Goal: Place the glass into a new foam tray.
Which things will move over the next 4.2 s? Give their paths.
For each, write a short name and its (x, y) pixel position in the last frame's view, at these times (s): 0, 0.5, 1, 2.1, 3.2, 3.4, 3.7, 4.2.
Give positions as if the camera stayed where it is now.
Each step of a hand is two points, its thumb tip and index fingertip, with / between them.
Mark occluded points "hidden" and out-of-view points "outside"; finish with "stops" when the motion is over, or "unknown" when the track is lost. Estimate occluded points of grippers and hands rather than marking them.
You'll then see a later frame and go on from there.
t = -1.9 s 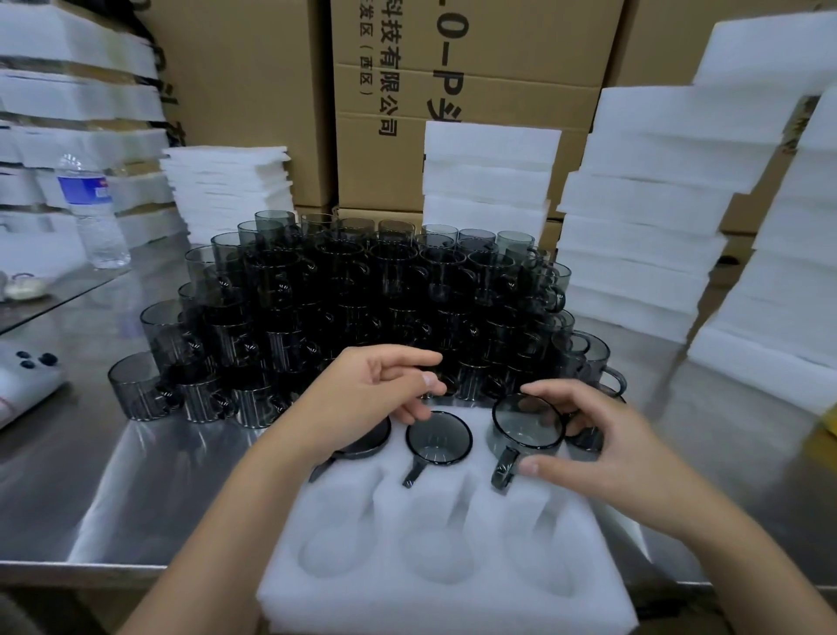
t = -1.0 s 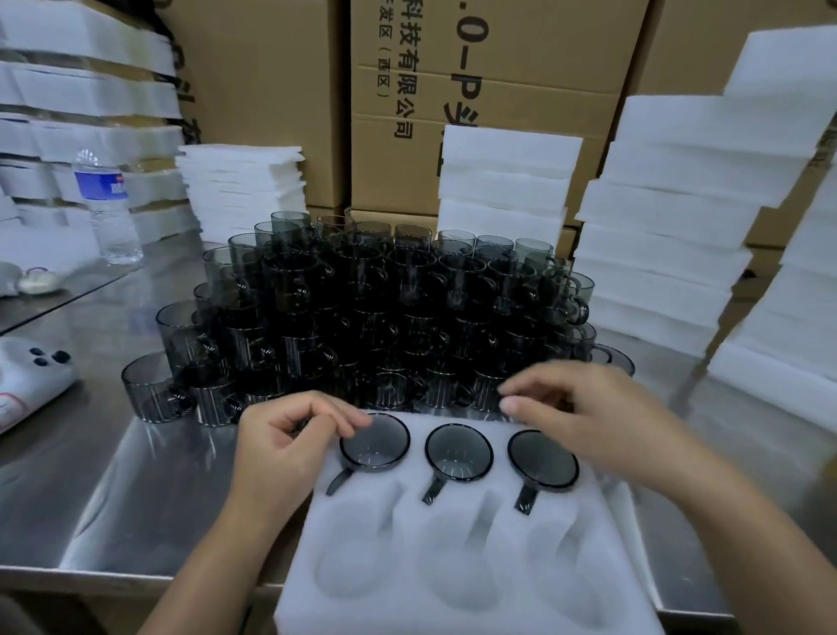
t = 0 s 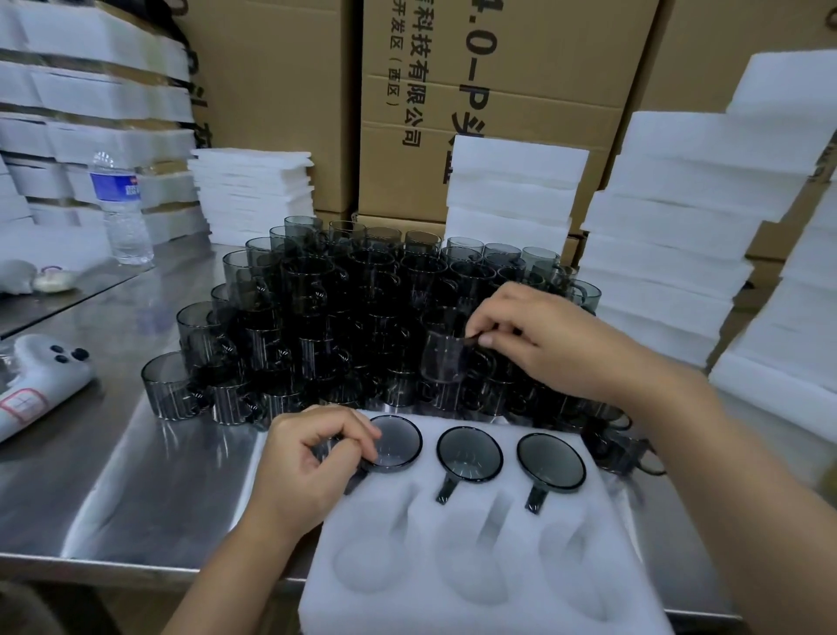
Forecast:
smoky glass mug: (447, 348) (398, 349) (399, 369) (415, 377) (395, 415) (385, 423) (384, 452) (375, 533)
left hand: (353, 443)/(376, 453) (368, 401)/(375, 386) (391, 422)/(395, 405) (402, 442)/(410, 431) (361, 384)/(387, 397) (359, 380)/(387, 387) (363, 385)/(391, 377) (368, 392)/(398, 395)
right hand: (473, 337)/(460, 346) (421, 365)/(412, 370) (417, 386)/(404, 381) (411, 422)/(418, 342) (420, 433)/(397, 355) (403, 453)/(396, 441) (382, 487)/(405, 484) (344, 625)/(318, 494)

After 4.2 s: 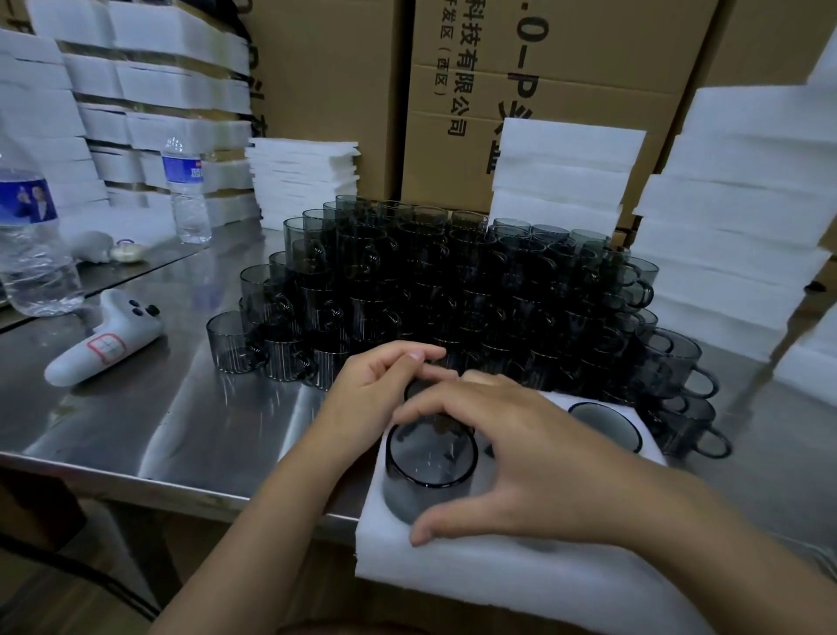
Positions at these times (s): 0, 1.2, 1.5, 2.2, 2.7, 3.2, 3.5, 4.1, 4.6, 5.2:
smoky glass mug: hidden hidden hidden (375, 238) (475, 336) (467, 361) (464, 365) (463, 367) (467, 366) (531, 353)
left hand: (418, 349)/(448, 353) (419, 358)/(445, 363) (419, 357)/(444, 363) (415, 358)/(445, 363) (430, 342)/(449, 343) (441, 382)/(459, 359) (444, 385)/(459, 362) (439, 380)/(455, 360) (446, 366)/(451, 343) (438, 376)/(455, 347)
right hand: (401, 544)/(376, 425) (406, 388)/(393, 316) (367, 267)/(377, 206) (377, 252)/(389, 241) (494, 358)/(508, 351) (491, 391)/(484, 338) (481, 397)/(479, 335) (512, 387)/(469, 315) (508, 389)/(468, 313) (479, 383)/(522, 325)

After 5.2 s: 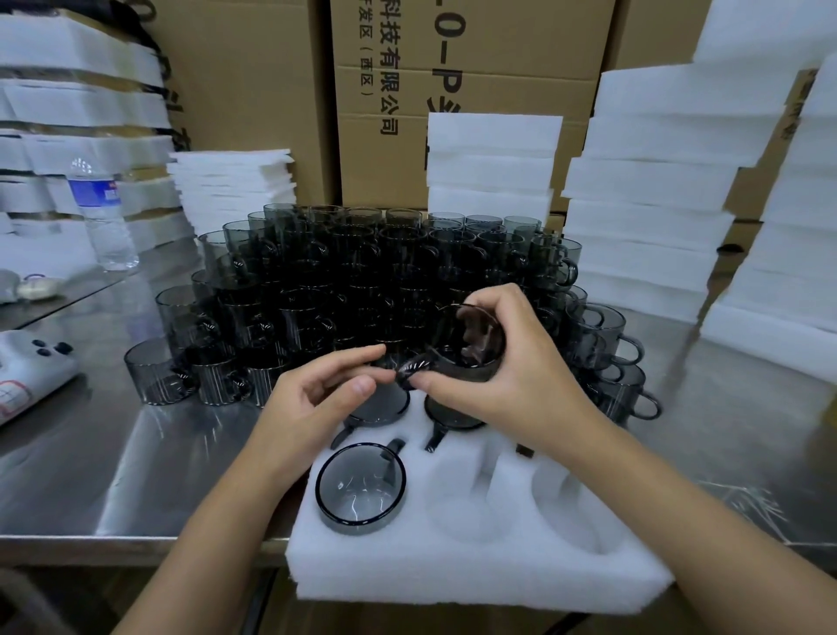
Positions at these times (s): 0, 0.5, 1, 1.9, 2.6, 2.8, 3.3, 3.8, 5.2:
smoky glass mug: (466, 343) (511, 384) (482, 449) (464, 464) (468, 491) stops
smoky glass mug: hidden hidden hidden hidden hidden hidden (306, 320) (309, 321) (389, 351)
left hand: (366, 378)/(388, 347) (361, 373)/(395, 367) (358, 370)/(394, 372) (357, 369)/(395, 371) (358, 368)/(395, 373) (362, 369)/(395, 377) (360, 381)/(388, 388) (356, 380)/(387, 389) (365, 378)/(383, 357)
right hand: (408, 380)/(448, 316) (509, 363)/(514, 376) (467, 457)/(516, 448) (444, 499)/(487, 505) (459, 545)/(435, 453) (468, 543)/(441, 456) (365, 299)/(337, 266) (324, 307)/(313, 296) (401, 383)/(399, 310)

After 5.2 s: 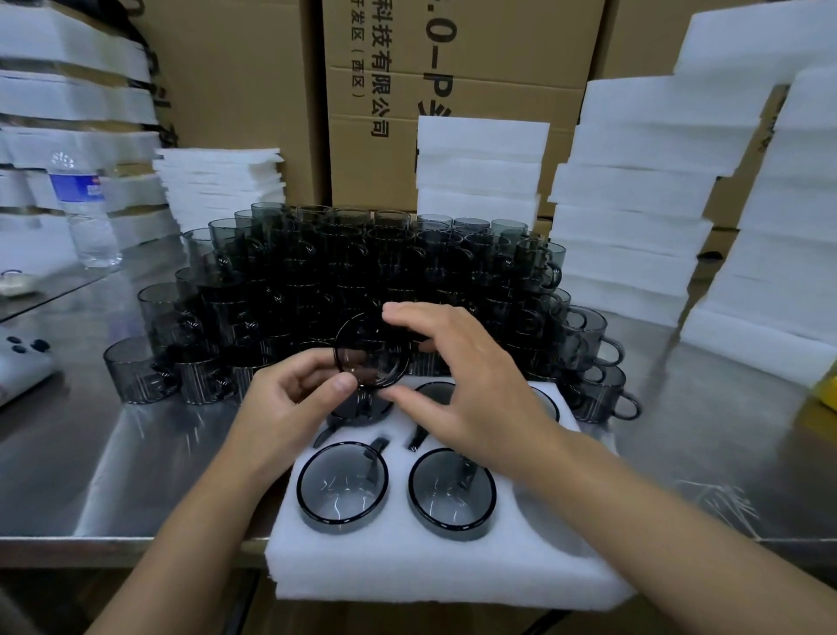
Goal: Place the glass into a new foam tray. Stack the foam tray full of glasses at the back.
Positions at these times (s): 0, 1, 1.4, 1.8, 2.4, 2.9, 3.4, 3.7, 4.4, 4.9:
smoky glass mug: (545, 405) (545, 405) (545, 405) (545, 405) (545, 405) (545, 405) (545, 405) (545, 405) (545, 405) (511, 37)
smoky glass mug: (343, 486) (343, 486) (343, 486) (343, 486) (343, 486) (343, 486) (343, 486) (343, 486) (343, 486) (309, 53)
smoky glass mug: (452, 491) (452, 491) (452, 491) (452, 491) (452, 491) (452, 491) (452, 491) (452, 491) (452, 491) (420, 56)
smoky glass mug: (373, 350) (381, 349) (379, 369) (479, 334) (586, 466) (562, 472) (558, 497) (557, 497) (561, 495) (539, 53)
white foam tray: (447, 488) (447, 488) (447, 488) (447, 488) (447, 488) (447, 488) (447, 488) (447, 488) (451, 494) (414, 80)
left hand: (348, 376)/(368, 356) (360, 361)/(376, 376) (330, 354)/(386, 379) (326, 347)/(375, 360) (333, 359)/(379, 372) (332, 359)/(381, 370) (337, 364)/(380, 377) (371, 390)/(384, 388) outside/(364, 557) (320, 103)/(323, 68)
right hand: (385, 382)/(384, 309) (388, 388)/(389, 307) (373, 414)/(371, 310) (449, 339)/(451, 282) (529, 524)/(534, 429) (516, 549)/(534, 433) (531, 488)/(507, 428) (550, 518)/(523, 491) (580, 625)/(566, 565) (538, 108)/(538, 87)

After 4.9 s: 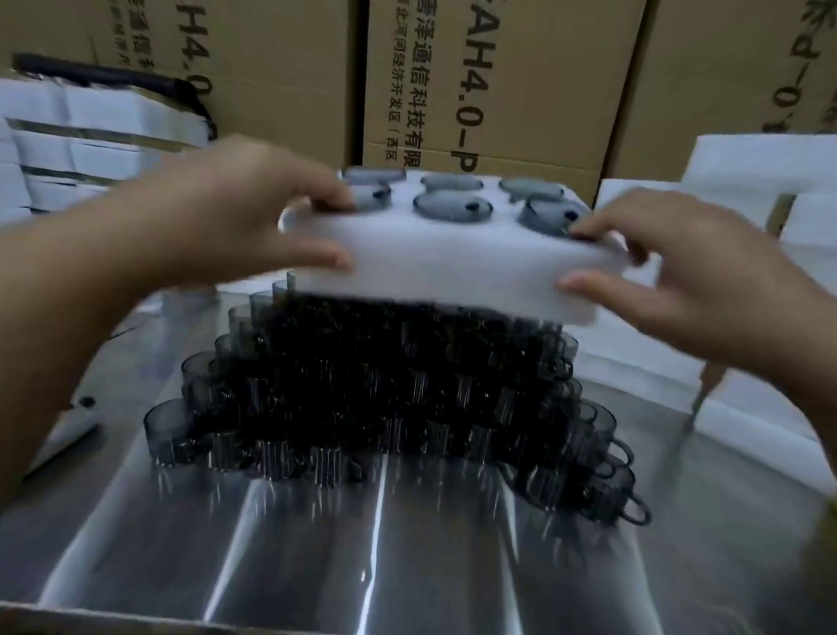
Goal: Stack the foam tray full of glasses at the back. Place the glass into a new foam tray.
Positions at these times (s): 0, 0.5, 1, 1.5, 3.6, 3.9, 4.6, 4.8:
smoky glass mug: (531, 190) (406, 174) (405, 245) (404, 262) hidden hidden hidden hidden
smoky glass mug: (360, 199) (326, 173) (354, 243) (347, 271) hidden hidden hidden hidden
smoky glass mug: (452, 207) (366, 182) (381, 252) (379, 276) hidden hidden hidden hidden
smoky glass mug: (555, 217) (406, 191) (406, 258) (406, 273) hidden hidden hidden hidden
white foam tray: (447, 246) (364, 194) (376, 260) (381, 279) stops
white foam tray: (504, 223) (504, 223) (504, 223) (504, 223) hidden (453, 567) (425, 522) (429, 530)
smoky glass mug: hidden hidden hidden hidden (341, 441) (355, 421) (411, 430) (418, 432)
left hand: (369, 260)/(371, 213) (309, 196)/(316, 176) (345, 252)/(349, 253) (316, 244)/(350, 220) (324, 465)/(353, 426) (351, 422)/(360, 410) (398, 453)/(405, 453) (405, 455)/(418, 447)
right hand: (551, 273)/(553, 242) (405, 219)/(423, 210) (411, 281)/(420, 268) (405, 198)/(424, 210) unknown

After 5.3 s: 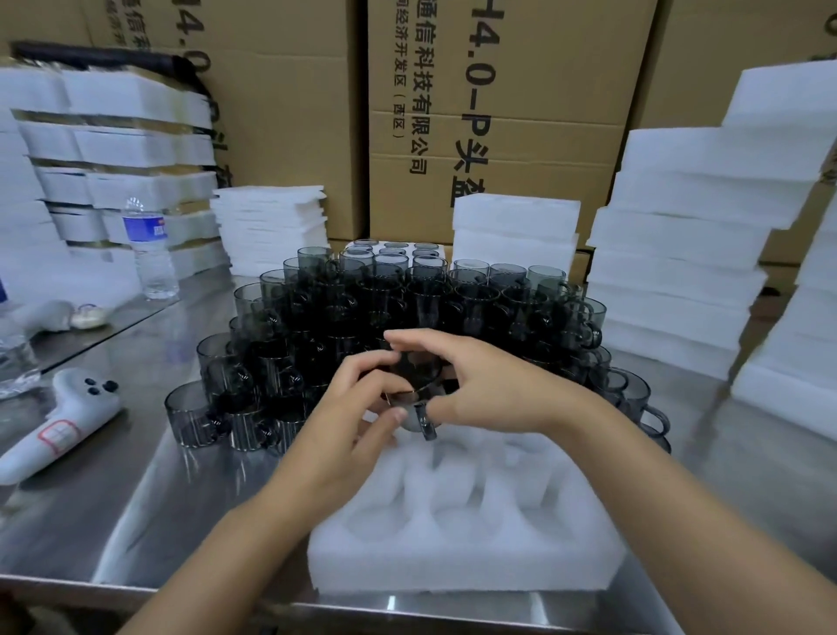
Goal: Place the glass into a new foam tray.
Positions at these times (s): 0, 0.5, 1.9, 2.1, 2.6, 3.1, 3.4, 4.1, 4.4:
smoky glass mug: (418, 390) (388, 393) (383, 423) (384, 425) (387, 428) stops
left hand: (400, 408)/(419, 397) (367, 400)/(369, 360) (367, 420)/(365, 395) (360, 422)/(366, 400) (374, 431)/(379, 422) (370, 436)/(377, 441) (369, 436)/(377, 437) (284, 322)/(256, 291) (290, 319)/(264, 285)
right hand: (416, 405)/(378, 327) (378, 411)/(379, 348) (363, 424)/(369, 378) (365, 433)/(366, 387) (364, 446)/(364, 400) (366, 447)/(365, 405) (375, 436)/(372, 402) stops

